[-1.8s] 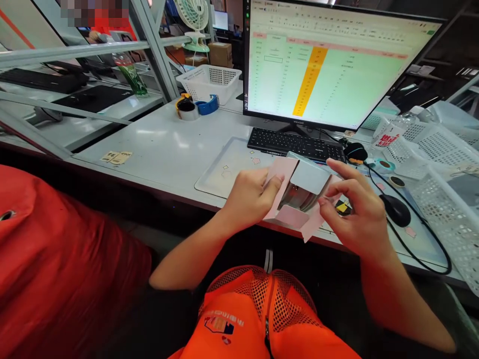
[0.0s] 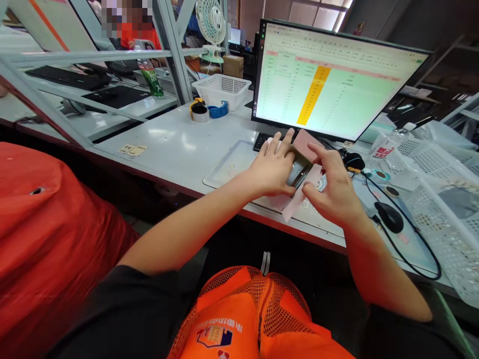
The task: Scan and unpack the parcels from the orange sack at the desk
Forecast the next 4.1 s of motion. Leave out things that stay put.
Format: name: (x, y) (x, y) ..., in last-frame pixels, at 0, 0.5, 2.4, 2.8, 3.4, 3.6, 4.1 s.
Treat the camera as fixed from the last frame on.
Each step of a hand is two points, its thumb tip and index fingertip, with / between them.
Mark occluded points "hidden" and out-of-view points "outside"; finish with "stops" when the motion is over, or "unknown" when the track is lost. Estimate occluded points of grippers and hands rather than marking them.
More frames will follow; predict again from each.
pink cardboard box: (301, 174) (301, 179) (303, 204) (294, 186) (285, 174) (290, 170) (305, 169)
clear cosmetic pouch with pale blue trim: (298, 175) (297, 183) hidden (236, 184) (288, 182) (295, 177) (302, 166)
right hand: (307, 184)/(303, 146) (289, 194)/(302, 154) (306, 213)/(324, 167) (288, 207)/(306, 159) (288, 197)/(306, 163) (305, 189)/(326, 162) (314, 195)/(330, 171)

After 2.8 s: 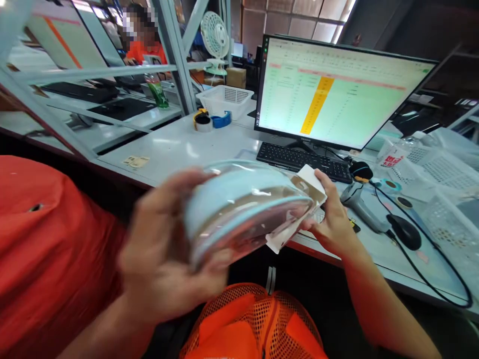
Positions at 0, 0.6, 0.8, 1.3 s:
pink cardboard box: (303, 202) (292, 189) (297, 183) (314, 183)
clear cosmetic pouch with pale blue trim: (243, 209) (296, 198) (302, 191) (310, 180)
left hand: (243, 243)/(220, 172) (300, 223)/(296, 179) (270, 208)/(251, 170) (305, 191)/(294, 178)
right hand: (298, 227)/(315, 172) (296, 214)/(314, 176) (314, 205)/(336, 174) (324, 211)/(340, 184)

